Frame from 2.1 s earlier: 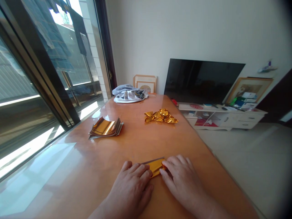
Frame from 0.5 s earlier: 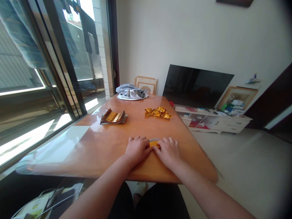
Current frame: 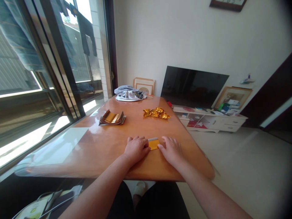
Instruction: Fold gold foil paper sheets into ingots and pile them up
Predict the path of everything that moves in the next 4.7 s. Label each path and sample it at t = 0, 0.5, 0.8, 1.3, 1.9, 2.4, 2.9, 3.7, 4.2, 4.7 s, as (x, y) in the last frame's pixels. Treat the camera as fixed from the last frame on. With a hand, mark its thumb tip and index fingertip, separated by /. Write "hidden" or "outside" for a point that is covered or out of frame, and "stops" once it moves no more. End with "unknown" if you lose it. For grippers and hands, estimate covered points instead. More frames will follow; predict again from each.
gold foil paper sheet: (153, 144) (154, 144) (153, 145) (151, 145) (148, 144) (147, 146) (151, 145) (153, 145) (148, 146) (145, 146)
left hand: (149, 148)/(147, 149) (150, 147)/(149, 149) (149, 147)/(149, 149) (146, 149)/(150, 148) (139, 150)/(150, 147) (141, 148)/(150, 147) (145, 150)/(149, 148) (145, 149)/(148, 149) (143, 150)/(147, 149) (139, 149)/(144, 147)
right hand: (160, 145)/(162, 139) (165, 142)/(164, 143) (160, 145)/(160, 147) (155, 147)/(156, 149) (149, 149)/(150, 150) (150, 147)/(152, 150) (155, 147)/(161, 148) (162, 142)/(160, 144) (153, 146)/(150, 147) (151, 149)/(150, 149)

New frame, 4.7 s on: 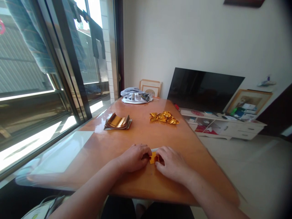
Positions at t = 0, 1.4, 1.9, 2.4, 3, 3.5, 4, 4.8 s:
gold foil paper sheet: (153, 157) (153, 155) (153, 154) (154, 155) (154, 153) stops
right hand: (160, 161)/(159, 160) (155, 161)/(157, 160) (155, 162)/(156, 160) (156, 163)/(155, 161) (156, 162)/(156, 162) (155, 156)/(155, 160) (157, 152)/(158, 157) (158, 153)/(159, 156)

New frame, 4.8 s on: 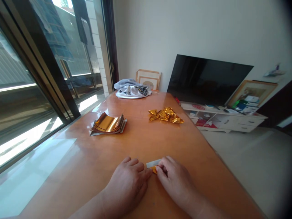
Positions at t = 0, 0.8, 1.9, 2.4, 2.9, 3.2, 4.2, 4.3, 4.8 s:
gold foil paper sheet: (154, 167) (154, 166) (154, 167) (155, 168) (157, 170) (159, 171) (162, 173) (161, 172) (157, 171)
left hand: (147, 180)/(151, 179) (146, 182)/(150, 179) (149, 179)/(150, 181) (150, 180)/(150, 181) (150, 181)/(152, 181) (150, 181)/(153, 180) (151, 182)/(151, 183) (151, 182)/(152, 182) (142, 177)/(152, 164)
right hand: (160, 168)/(162, 173) (163, 169)/(163, 173) (162, 170)/(160, 175) (161, 169)/(160, 172) (163, 171)/(160, 173) (167, 171)/(162, 173) (176, 194)/(166, 188) (174, 187)/(164, 184) (166, 181)/(155, 176)

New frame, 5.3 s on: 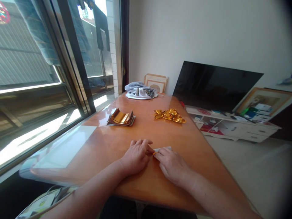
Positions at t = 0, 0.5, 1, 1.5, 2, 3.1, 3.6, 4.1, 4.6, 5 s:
gold foil paper sheet: (156, 152) (154, 152) (155, 152) (158, 152) (163, 154) (168, 154) (169, 155) (169, 153) (167, 149) (167, 151)
left hand: (145, 156)/(153, 147) (145, 155)/(151, 145) (150, 155)/(155, 149) (153, 158)/(156, 159) (154, 158)/(155, 162) (166, 157)/(160, 159) (165, 156)/(164, 158) (168, 159)/(166, 158) (165, 156)/(166, 156) (167, 161)/(165, 162)
right hand: (162, 161)/(155, 159) (160, 161)/(154, 158) (161, 161)/(155, 159) (163, 163)/(157, 161) (170, 167)/(165, 166) (175, 150)/(174, 151) (173, 149)/(172, 151) (170, 147)/(171, 148) (172, 149)/(172, 142) (178, 147)/(174, 147)

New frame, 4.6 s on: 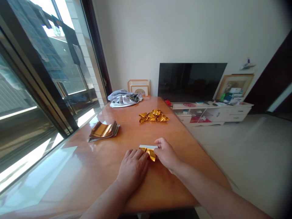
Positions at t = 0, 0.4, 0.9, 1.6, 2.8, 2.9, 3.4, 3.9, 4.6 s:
left hand: (147, 161)/(149, 160) (150, 165)/(149, 167) (152, 163)/(150, 167) (151, 157)/(150, 164) (148, 161)/(153, 159) stops
right hand: (155, 151)/(155, 144) (160, 148)/(156, 148) (163, 158)/(158, 160) (159, 157)/(160, 160) (160, 156)/(161, 159) (160, 156)/(161, 159) (161, 155)/(161, 158) (160, 155)/(161, 158) (158, 156)/(153, 156)

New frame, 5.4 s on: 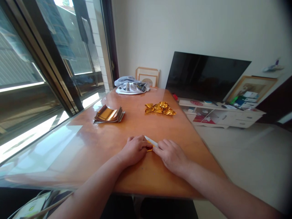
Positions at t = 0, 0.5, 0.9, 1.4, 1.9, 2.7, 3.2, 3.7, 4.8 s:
right hand: (159, 152)/(155, 151) (158, 154)/(152, 153) (154, 157)/(147, 155) (158, 150)/(157, 149) (154, 154)/(157, 151) (162, 153)/(163, 150) (165, 153)/(165, 151) (160, 150)/(163, 148) (160, 148)/(159, 145)

